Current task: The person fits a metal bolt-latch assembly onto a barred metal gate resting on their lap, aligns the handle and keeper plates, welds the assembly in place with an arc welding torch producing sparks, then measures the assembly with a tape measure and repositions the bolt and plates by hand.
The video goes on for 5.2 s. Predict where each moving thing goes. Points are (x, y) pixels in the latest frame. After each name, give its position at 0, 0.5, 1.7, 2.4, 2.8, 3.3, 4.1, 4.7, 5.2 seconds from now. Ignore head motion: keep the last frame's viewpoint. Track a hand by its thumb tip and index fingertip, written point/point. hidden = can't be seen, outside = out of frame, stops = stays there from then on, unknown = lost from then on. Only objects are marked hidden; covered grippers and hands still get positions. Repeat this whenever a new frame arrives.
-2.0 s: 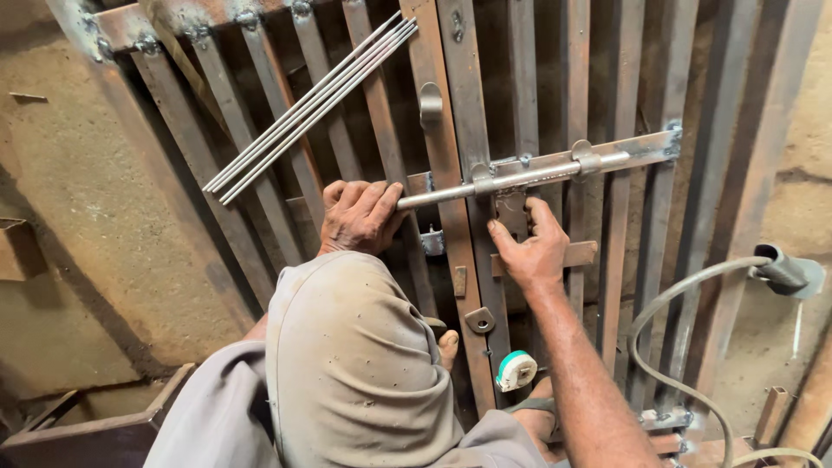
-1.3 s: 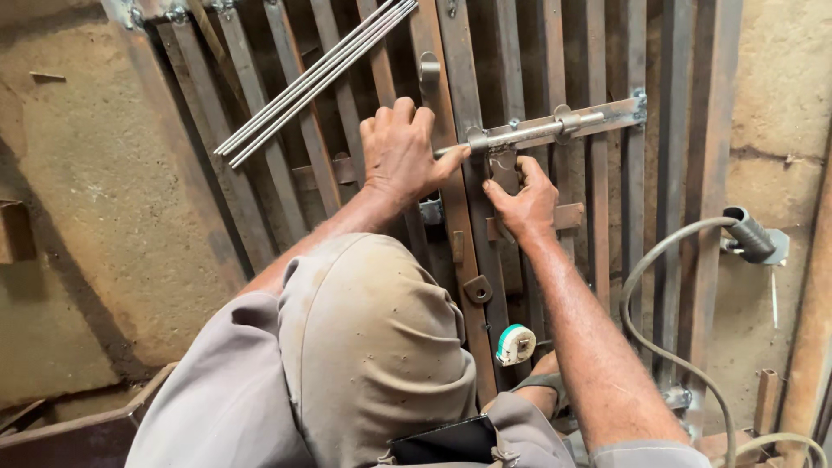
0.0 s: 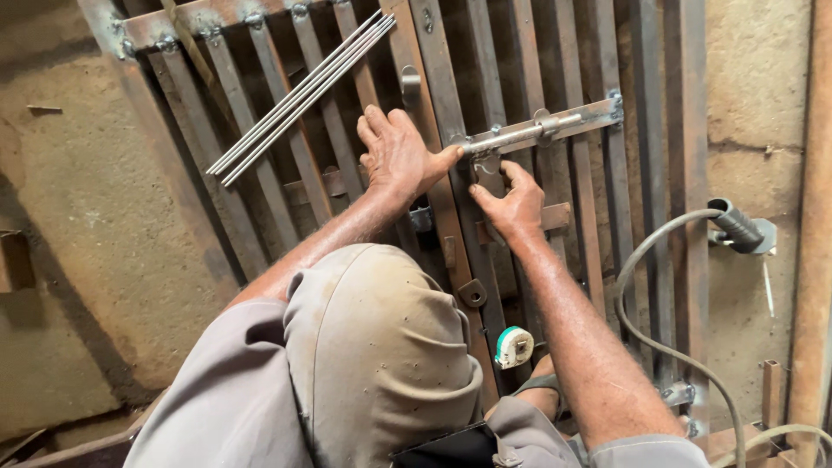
welding electrode holder with cable: (741, 227) (741, 227) (736, 227) (764, 235) (803, 244) (654, 233) (631, 208) (618, 213) (607, 237)
left hand: (459, 155)/(397, 124) (457, 151)/(398, 126) (452, 158)/(385, 131) (453, 158)/(388, 132) (459, 155)/(393, 126) (465, 152)/(400, 121) (467, 153)/(405, 124) (466, 156)/(400, 124) (454, 165)/(395, 143)
right hand: (473, 187)/(494, 164) (508, 185)/(522, 169) (791, 216)/(733, 213) (778, 202)/(756, 201) (749, 292)/(763, 262) (637, 269)/(674, 200) (627, 206)/(627, 169) (610, 223)/(628, 172) (607, 257)/(613, 201)

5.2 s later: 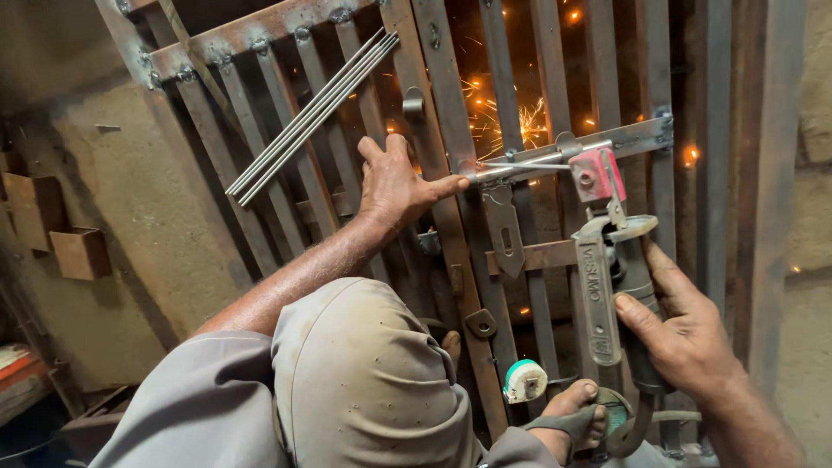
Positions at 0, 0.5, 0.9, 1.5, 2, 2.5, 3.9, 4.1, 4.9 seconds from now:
steel sliding bolt with hasp handle: (501, 173) (497, 177) (497, 176) (499, 176) (498, 176) (499, 176) (506, 177) (516, 174) (524, 170)
welding electrode holder with cable: (627, 279) (605, 270) (604, 269) (599, 268) (592, 268) (611, 257) (610, 266) (621, 263) (623, 261)
left hand: (462, 185)/(403, 160) (461, 187)/(397, 160) (463, 189)/(399, 161) (464, 190)/(400, 157) (462, 194)/(402, 160) (599, 342)/(597, 364) (502, 215)/(459, 199) (478, 195)/(417, 163) (489, 183)/(422, 147)
right hand: (622, 303)/(640, 237) (599, 294)/(616, 231) (596, 291)/(615, 228) (591, 292)/(613, 229) (585, 291)/(613, 231) (609, 273)/(617, 217) (602, 293)/(624, 227) (607, 292)/(631, 224) (614, 290)/(643, 225)

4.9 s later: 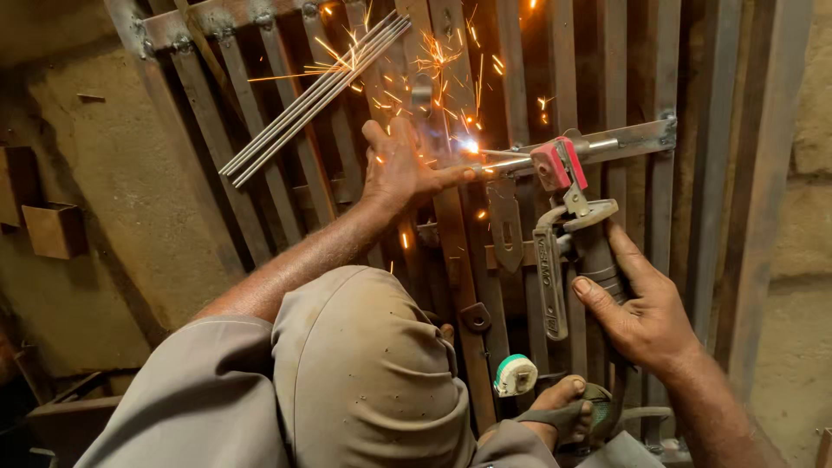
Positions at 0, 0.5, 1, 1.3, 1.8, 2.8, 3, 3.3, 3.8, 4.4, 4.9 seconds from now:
steel sliding bolt with hasp handle: (504, 166) (510, 162) (509, 164) (507, 166) (506, 167) (492, 149) (488, 154) (485, 154) (489, 151) stops
welding electrode holder with cable: (591, 257) (590, 257) (597, 259) (600, 261) (595, 259) (586, 246) (722, 235) (821, 280) (788, 286) (787, 278) (783, 284)
left hand: (470, 178)/(406, 139) (446, 155)/(416, 125) (471, 173)/(404, 124) (474, 173)/(408, 139) (475, 175)/(409, 140) (452, 162)/(386, 126) (444, 161)/(377, 124) (448, 163)/(385, 127) (460, 161)/(394, 120) (468, 153)/(405, 112) (459, 133)/(399, 101)
right hand: (581, 284)/(611, 224) (583, 287)/(611, 223) (586, 287)/(609, 223) (587, 289)/(621, 223) (584, 287)/(616, 221) (581, 269)/(616, 209) (719, 245)/(731, 226) outside/(831, 240) (806, 254)/(755, 255) (738, 280)/(791, 283) (508, 227)/(540, 188)

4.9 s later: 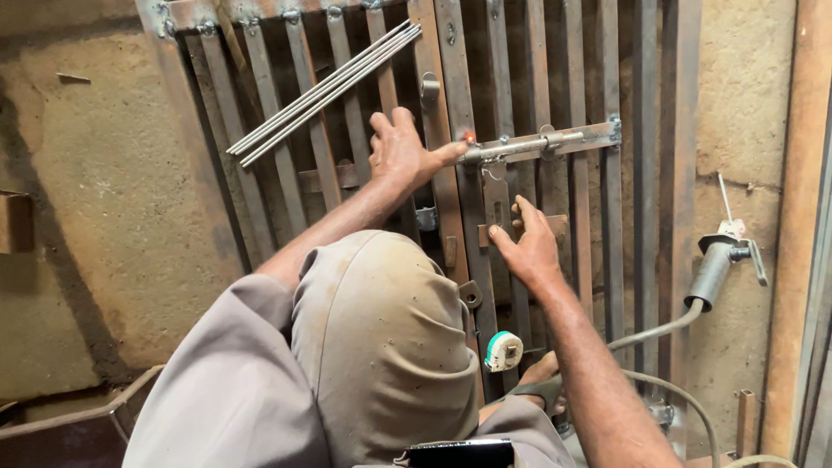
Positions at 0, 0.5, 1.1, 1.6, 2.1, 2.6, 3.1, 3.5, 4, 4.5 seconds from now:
steel sliding bolt with hasp handle: (495, 152) (491, 153) (491, 153) (491, 153) (491, 153) (491, 153) (491, 153) (491, 153) (487, 157) (487, 168)
left hand: (459, 145)/(404, 118) (291, 166)/(252, 163) (293, 191)/(255, 184) (289, 202)/(253, 194) (278, 220)/(243, 212) (284, 207)/(249, 198) (282, 182)/(247, 177) (283, 154)/(252, 153) (524, 187)/(513, 177) (533, 166)/(544, 144)
right hand: (497, 231)/(521, 198) (500, 304)/(559, 260) (469, 328)/(551, 275) (467, 339)/(550, 285) (466, 341)/(550, 289) (465, 338)/(548, 287) (460, 326)/(542, 273) (480, 288)/(539, 258) (472, 221)/(496, 206) (479, 233)/(489, 219)

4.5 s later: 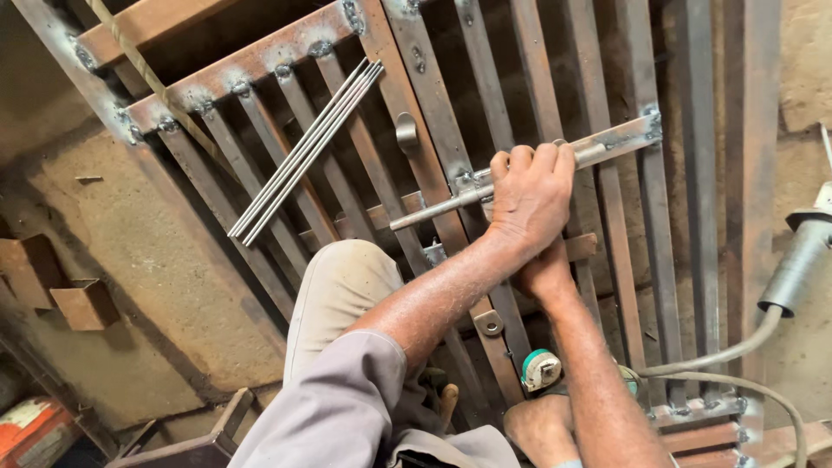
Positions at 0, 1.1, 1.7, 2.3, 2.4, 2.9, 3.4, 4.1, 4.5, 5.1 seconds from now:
steel sliding bolt with hasp handle: (501, 189) (551, 173) (560, 168) (572, 166) (572, 166) (569, 166) (574, 167) (578, 164) (580, 166) (585, 161)
left hand: (554, 179)/(565, 152) (564, 181)/(570, 152) (570, 186)/(581, 147) (577, 186)/(593, 150) (579, 186)/(595, 150) (574, 182)/(583, 144) (577, 187)/(590, 146) (587, 185)/(597, 146) (588, 185)/(598, 147) (597, 179)/(604, 145)
right hand: (507, 241)/(517, 221) (556, 228)/(558, 228) (561, 224)/(569, 225) (573, 222)/(580, 222) (574, 222)/(581, 223) (566, 222)/(577, 211) (574, 217)/(588, 207) (577, 213)/(590, 204) (579, 213)/(591, 206) (588, 208)/(597, 203)

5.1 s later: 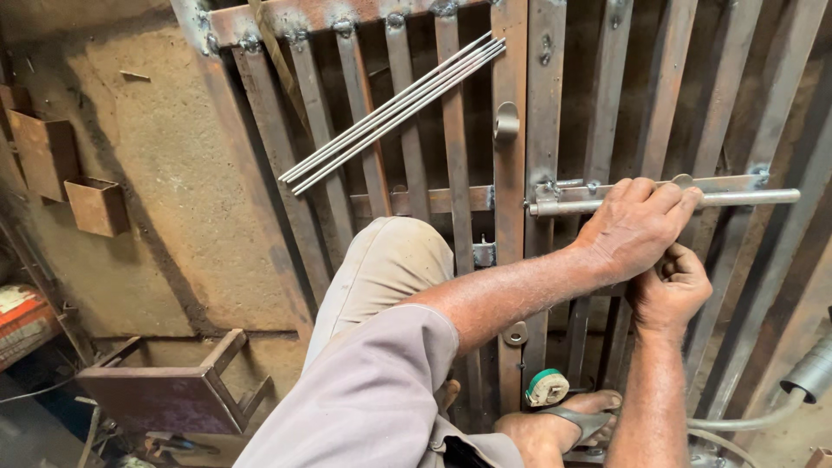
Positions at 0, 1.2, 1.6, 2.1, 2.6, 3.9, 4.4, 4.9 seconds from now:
steel sliding bolt with hasp handle: (664, 202) (666, 199) (653, 192) (647, 186) stops
flat rusty metal plate: hidden hidden (593, 287) (611, 283) (606, 281) (587, 284) stops
left hand: (672, 223)/(691, 191) (683, 251)/(706, 213) (560, 313)/(567, 295) (567, 297)/(578, 282) (573, 303)/(580, 291) (671, 203)/(664, 186) (671, 203)/(665, 185) (676, 209)/(688, 178)
right hand: (642, 246)/(652, 243) (659, 239)/(660, 239) (628, 240)/(641, 233) (621, 234)/(644, 229) (623, 233)/(647, 226) (602, 235)/(630, 238) (605, 237)/(635, 234) (611, 240)/(637, 228)

